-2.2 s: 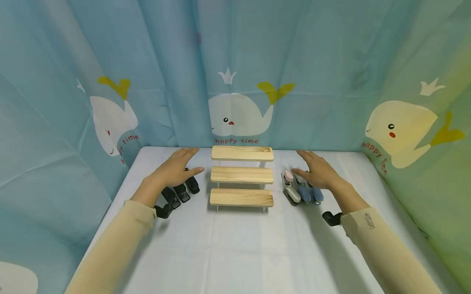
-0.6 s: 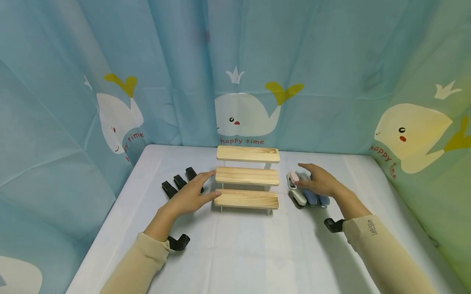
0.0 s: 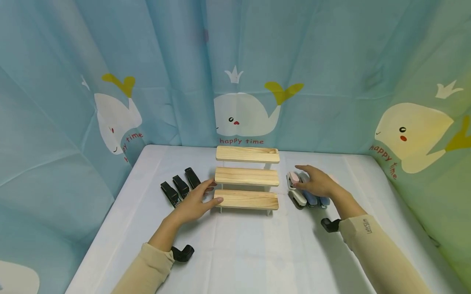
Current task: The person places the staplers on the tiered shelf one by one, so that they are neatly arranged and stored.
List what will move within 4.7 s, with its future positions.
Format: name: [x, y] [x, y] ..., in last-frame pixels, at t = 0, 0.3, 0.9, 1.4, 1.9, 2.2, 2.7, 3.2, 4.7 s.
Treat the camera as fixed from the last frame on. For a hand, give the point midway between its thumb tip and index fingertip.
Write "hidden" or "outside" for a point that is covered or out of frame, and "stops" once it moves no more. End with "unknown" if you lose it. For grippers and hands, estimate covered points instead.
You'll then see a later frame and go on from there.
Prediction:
pink mini stapler: [293, 178] [293, 178] [293, 178] [293, 178] [293, 178] [293, 178] [293, 177] [295, 176] [295, 161]
right hand: [303, 175] [302, 176] [301, 176] [299, 178] [298, 178] [298, 178] [298, 178] [300, 176] [299, 162]

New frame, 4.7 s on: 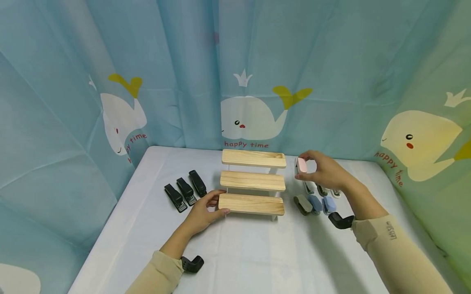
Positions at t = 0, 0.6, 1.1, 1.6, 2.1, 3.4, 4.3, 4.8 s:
pink mini stapler: [301, 166] [299, 157] [292, 151] [281, 148] [272, 147] [252, 147] [240, 147] [235, 147]
right hand: [306, 168] [303, 160] [296, 154] [286, 150] [277, 149] [256, 149] [245, 147] [240, 148]

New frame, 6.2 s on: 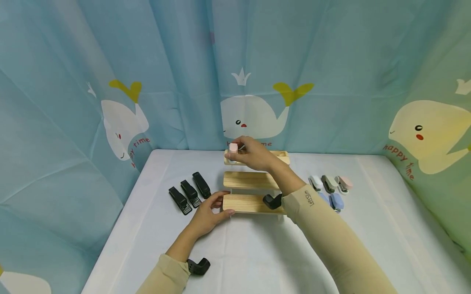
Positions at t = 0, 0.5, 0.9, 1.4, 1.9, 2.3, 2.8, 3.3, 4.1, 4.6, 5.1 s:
right hand: [238, 150] [238, 150] [244, 149] [254, 149] [264, 150] [273, 149] [285, 149] [296, 153] [310, 164] [318, 174] [320, 179]

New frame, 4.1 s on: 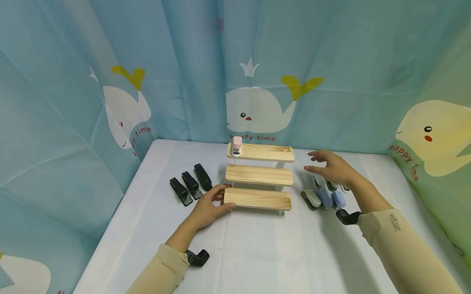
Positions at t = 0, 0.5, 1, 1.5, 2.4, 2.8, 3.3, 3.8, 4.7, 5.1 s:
white mini stapler: [317, 180] [317, 180] [317, 180] [317, 180] [317, 178] [317, 178] [318, 178] [318, 175] [316, 170] [315, 166]
right hand: [314, 161] [321, 171] [323, 177] [324, 178] [324, 179] [323, 179] [324, 178] [323, 175] [320, 170] [320, 166]

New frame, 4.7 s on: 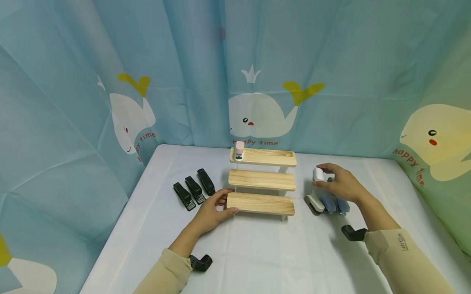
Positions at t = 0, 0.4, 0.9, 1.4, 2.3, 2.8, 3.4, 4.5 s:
white mini stapler: [319, 175] [318, 170] [316, 165] [313, 160] [304, 154] [297, 153] [287, 153] [272, 150]
right hand: [323, 174] [323, 170] [321, 165] [318, 161] [309, 155] [302, 155] [294, 154] [277, 152]

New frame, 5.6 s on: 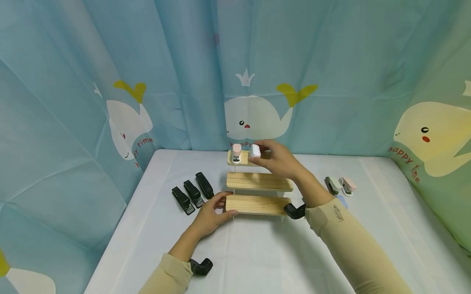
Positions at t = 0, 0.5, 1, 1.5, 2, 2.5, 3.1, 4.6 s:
right hand: [260, 151] [258, 151] [257, 152] [255, 152] [255, 152] [256, 152] [266, 151] [296, 154]

